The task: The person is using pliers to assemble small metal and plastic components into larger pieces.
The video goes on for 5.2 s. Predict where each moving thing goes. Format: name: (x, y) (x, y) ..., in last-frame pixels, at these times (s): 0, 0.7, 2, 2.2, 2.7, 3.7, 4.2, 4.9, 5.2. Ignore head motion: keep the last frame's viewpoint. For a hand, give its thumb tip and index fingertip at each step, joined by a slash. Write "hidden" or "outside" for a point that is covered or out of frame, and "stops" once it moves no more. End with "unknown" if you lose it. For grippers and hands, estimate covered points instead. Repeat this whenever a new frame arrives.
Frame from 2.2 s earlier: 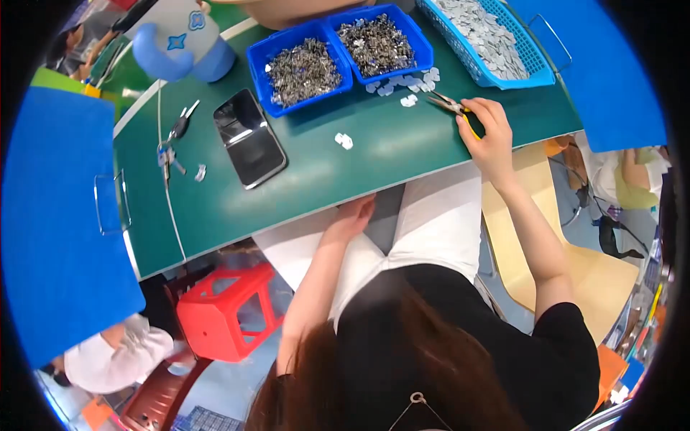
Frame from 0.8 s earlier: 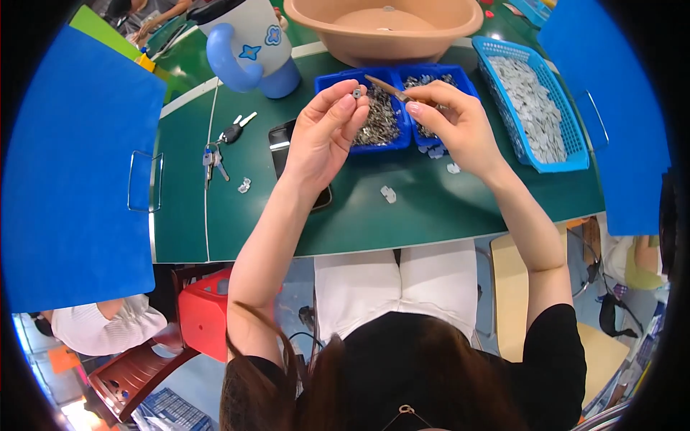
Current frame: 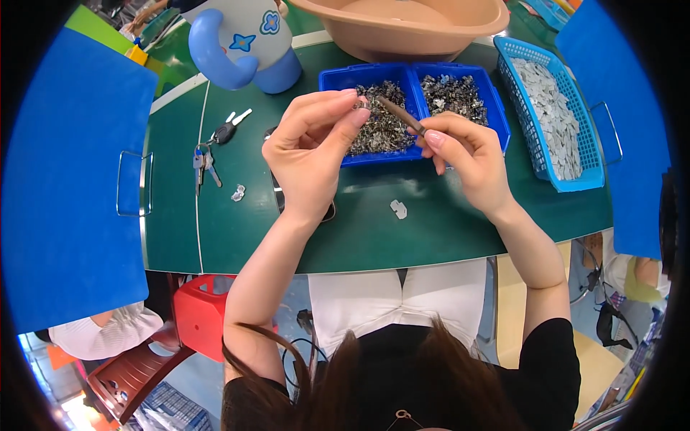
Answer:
yellow-handled needle-nose pliers: (422, 130) (424, 132) (426, 140) (425, 140) (427, 139) (430, 145) (428, 150) stops
small metal spring clip: (361, 101) (373, 104) (379, 120) (379, 119) (380, 120) stops
left hand: (359, 116)/(350, 97) (368, 119)/(362, 103) (373, 118)/(375, 122) (373, 118)/(375, 121) (374, 118)/(378, 121) (377, 123)/(381, 119) stops
right hand: (430, 137)/(418, 131) (430, 141)/(420, 135) (434, 141)/(418, 145) (436, 141)/(419, 145) (437, 141)/(424, 149) (442, 146)/(423, 156) (440, 144)/(423, 165) (441, 145)/(420, 165) (439, 146)/(418, 171)

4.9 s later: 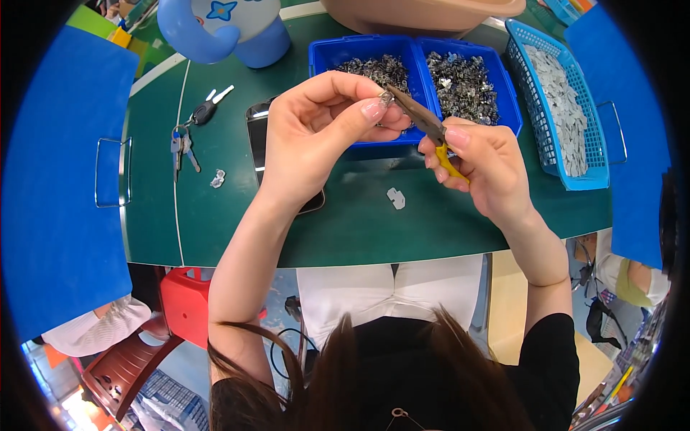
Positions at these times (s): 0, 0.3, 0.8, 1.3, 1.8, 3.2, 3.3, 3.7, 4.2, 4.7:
yellow-handled needle-nose pliers: (438, 135) (436, 139) (432, 141) (433, 136) (466, 159) (459, 196) stops
small metal spring clip: (386, 98) (386, 100) (384, 101) (383, 98) (353, 80) (443, 61) (443, 61) (431, 68) (429, 89) (416, 98)
small white plastic plate: (396, 198) (396, 198) (396, 198) (396, 198) (396, 198) (396, 198) (397, 198) (405, 149) (413, 66) (417, 86)
left hand: (375, 104)/(381, 95) (376, 105)/(381, 98) (374, 105)/(381, 99) (377, 102)/(379, 96) (345, 83)/(355, 80) (396, 210)/(401, 195) (397, 211)/(401, 195) (391, 201)/(387, 191) (396, 76)/(397, 53) (396, 95)/(402, 74)
right hand: (452, 131)/(424, 151) (449, 132)/(422, 158) (449, 131)/(418, 162) (448, 131)/(417, 148) (480, 187)/(471, 150) (455, 72)/(447, 60) (454, 73)/(446, 59) (444, 74)/(434, 67) (441, 100)/(441, 88) (428, 111)/(431, 102)

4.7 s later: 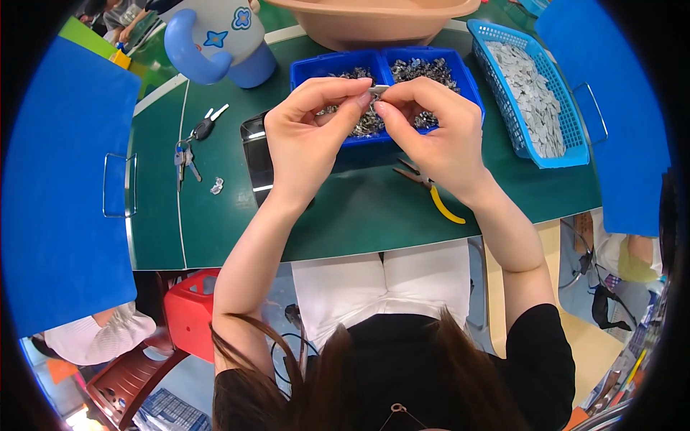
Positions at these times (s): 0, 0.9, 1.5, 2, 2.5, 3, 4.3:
small white plastic plate: (378, 89) (376, 92) (374, 94) (378, 98) (378, 99) stops
left hand: (359, 99)/(362, 81) (371, 105)/(383, 88) (369, 109)/(375, 88) (372, 113)/(372, 89) (368, 108)/(371, 82) (363, 111)/(368, 90) (369, 109)/(369, 103)
right hand: (387, 109)/(388, 101) (390, 101)/(390, 92) (389, 100)/(390, 88) (394, 108)/(387, 94) (389, 111)/(386, 100) (391, 119)/(388, 110) (390, 116)/(391, 117)

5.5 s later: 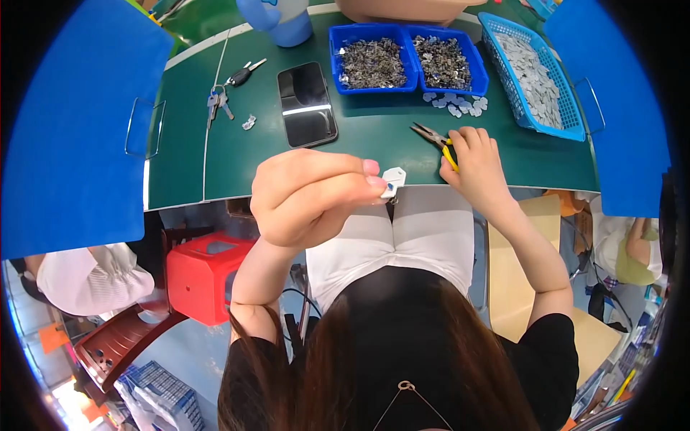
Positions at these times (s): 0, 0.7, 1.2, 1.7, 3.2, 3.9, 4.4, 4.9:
yellow-handled needle-nose pliers: (445, 144) (473, 194) (471, 197) (470, 196) (479, 207) (482, 236) (485, 234) (485, 241)
small metal spring clip: (390, 189) (377, 201) (378, 209) (380, 212) (392, 219) (393, 250) (402, 242) (405, 248)
small white plastic plate: (394, 180) (377, 193) (378, 201) (380, 204) (390, 210) (391, 243) (398, 235) (404, 242)
left hand: (366, 174)/(368, 179) (369, 195)/(359, 185) (372, 203)/(360, 191) (373, 207)/(364, 195) (379, 210)/(373, 204) (384, 237)/(379, 221) (387, 215)/(391, 221) (376, 213)/(390, 228)
right hand: (449, 161)/(453, 133) (478, 208)/(481, 160) (485, 205)/(479, 164) (481, 204)/(477, 163) (490, 213)/(488, 176) (486, 241)/(497, 201) (487, 247)/(499, 212) (488, 250)/(500, 216)

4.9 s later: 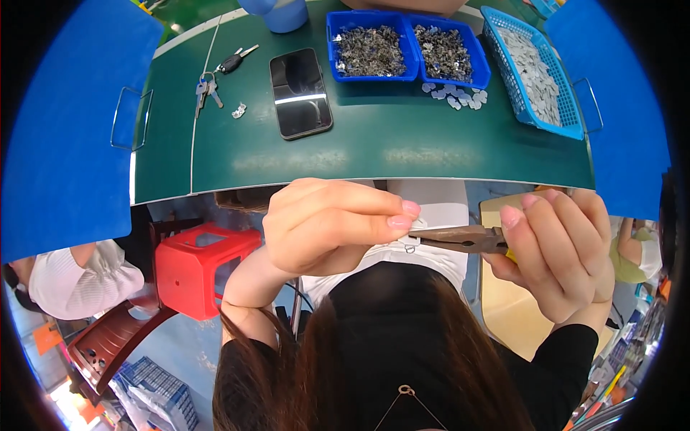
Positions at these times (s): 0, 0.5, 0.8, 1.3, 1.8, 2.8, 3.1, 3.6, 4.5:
yellow-handled needle-nose pliers: (494, 240) (497, 201) (496, 193) (483, 190) (456, 132) (442, 122) stops
small metal spring clip: (410, 246) (414, 197) (410, 195) (404, 192) (393, 148) (387, 131) stops
small white plastic plate: (410, 239) (415, 191) (411, 189) (404, 186) (399, 149) (390, 128) stops
small metal spring clip: hidden hidden hidden hidden hidden (447, 36) (444, 41) (427, 36) hidden
left hand: (378, 207)/(395, 224) (399, 211)/(393, 190) unknown
right hand: (494, 248)/(510, 214) (495, 220)/(503, 179) (500, 212)/(500, 174) (491, 206)/(491, 173) (454, 149)/(460, 128) (453, 36)/(448, 36) (456, 42)/(448, 39) (473, 42)/(471, 42) (452, 58)/(449, 51)

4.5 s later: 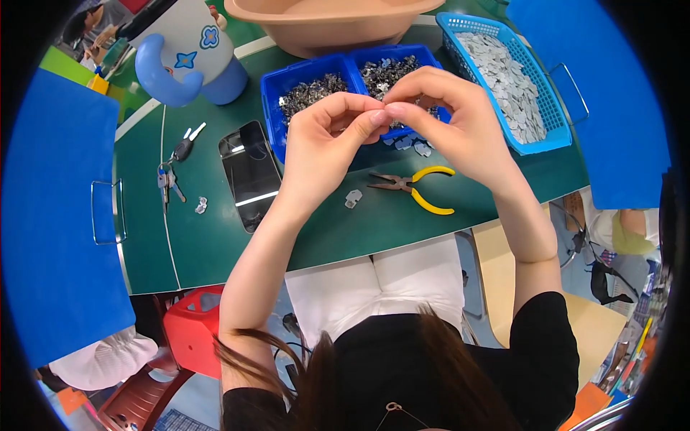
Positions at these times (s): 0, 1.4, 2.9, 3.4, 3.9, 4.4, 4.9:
yellow-handled needle-nose pliers: (408, 184) (436, 179) (436, 117) (445, 122) (445, 120) (442, 129) (441, 126)
small metal spring clip: hidden (369, 99) (378, 117) (382, 123) (378, 117) (379, 125) (376, 124)
left hand: (380, 110)/(382, 108) (355, 98)/(356, 95) (361, 111)/(372, 118) (373, 113)/(370, 137) (372, 110)/(376, 132) (372, 116)/(368, 139) (371, 114)/(372, 138)
right hand: (404, 110)/(400, 100) (444, 188)/(440, 168) (449, 118)/(434, 96) (458, 121)/(444, 102) (461, 122)/(447, 101) (458, 127)/(442, 106) (457, 126)/(441, 106)

